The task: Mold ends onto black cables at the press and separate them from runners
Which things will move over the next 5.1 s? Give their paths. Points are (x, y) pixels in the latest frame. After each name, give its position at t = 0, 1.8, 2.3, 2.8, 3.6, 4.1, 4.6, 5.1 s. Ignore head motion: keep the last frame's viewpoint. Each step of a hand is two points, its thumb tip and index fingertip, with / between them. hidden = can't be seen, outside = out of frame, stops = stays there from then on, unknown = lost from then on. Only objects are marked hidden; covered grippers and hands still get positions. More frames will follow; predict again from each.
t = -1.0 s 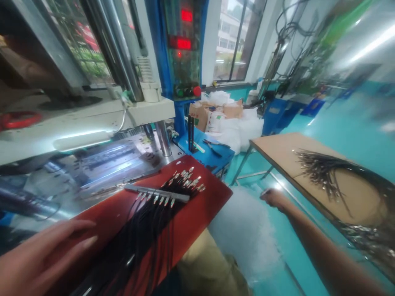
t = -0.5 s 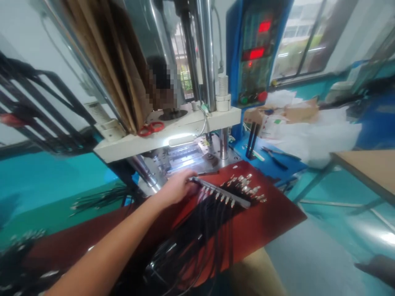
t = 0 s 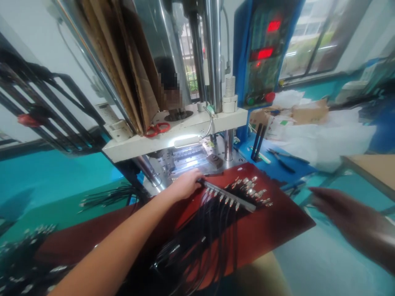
metal holder bar loaded with black cables: (226, 197) (194, 163) (193, 162) (192, 160) (190, 162) stops
right hand: (312, 200)/(302, 191) (202, 141)/(203, 142) unknown

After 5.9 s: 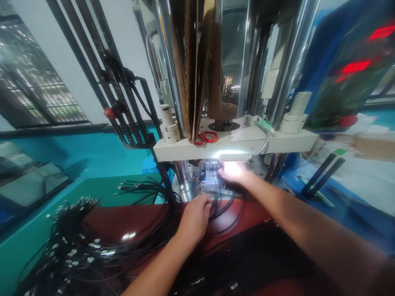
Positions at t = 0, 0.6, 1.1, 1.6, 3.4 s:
metal holder bar loaded with black cables: (220, 177) (219, 179) (220, 179) (224, 173) (228, 172)
left hand: (209, 205)/(212, 209) (207, 206)/(212, 209) (206, 200)/(211, 200) (207, 173)/(215, 164) (219, 169)/(224, 164)
right hand: (220, 169)/(223, 167) (213, 169)/(217, 168) (211, 173)/(215, 165) (255, 207)/(246, 205) (254, 218)/(247, 221)

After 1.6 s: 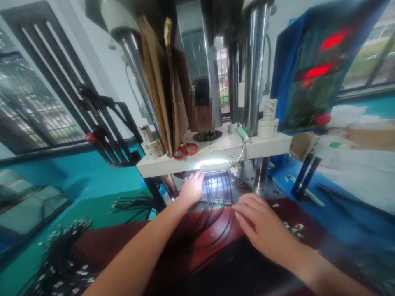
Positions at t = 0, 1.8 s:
left hand: (198, 183)/(205, 173) (209, 178)/(215, 172)
right hand: (240, 217)/(231, 214) (239, 227)/(233, 231)

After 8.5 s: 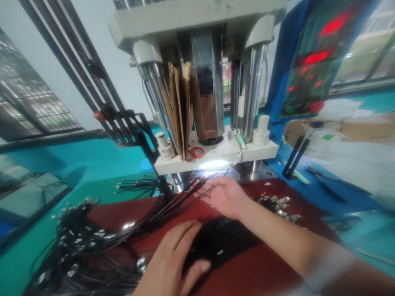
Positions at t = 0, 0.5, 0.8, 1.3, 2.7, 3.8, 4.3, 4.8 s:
small bunch of black cables: hidden hidden hidden hidden (200, 217) (204, 225) (201, 220) (196, 220)
left hand: (202, 264)/(200, 227) (206, 258)/(197, 235) (207, 255)/(203, 231) (190, 273)/(202, 227) (191, 223)/(193, 224) (190, 240)/(191, 231) (189, 241)/(192, 234) (174, 260)/(180, 238)
right hand: (210, 185)/(206, 184) (218, 206)/(208, 183) (214, 205)/(209, 201) unknown

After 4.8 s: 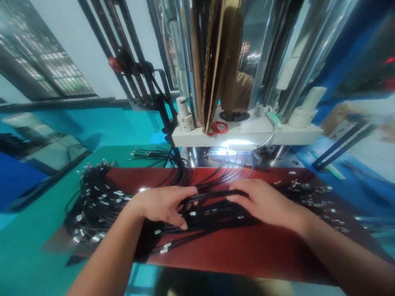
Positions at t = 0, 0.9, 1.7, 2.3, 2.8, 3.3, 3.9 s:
small bunch of black cables: (213, 195) (209, 186) (218, 178) (245, 204) (296, 250) (288, 252) (269, 248)
left hand: (190, 227)/(195, 208) (181, 197)/(182, 196) (167, 203)/(171, 201) (210, 237)/(206, 229) (340, 259)/(326, 256) (300, 232)/(298, 240) (279, 227)/(275, 226)
right hand: (232, 196)/(235, 200) (235, 198)/(234, 184) (276, 176)/(265, 158) (307, 178)/(297, 179) (297, 211)/(276, 197) (273, 220)/(262, 221) (258, 168)/(259, 167)

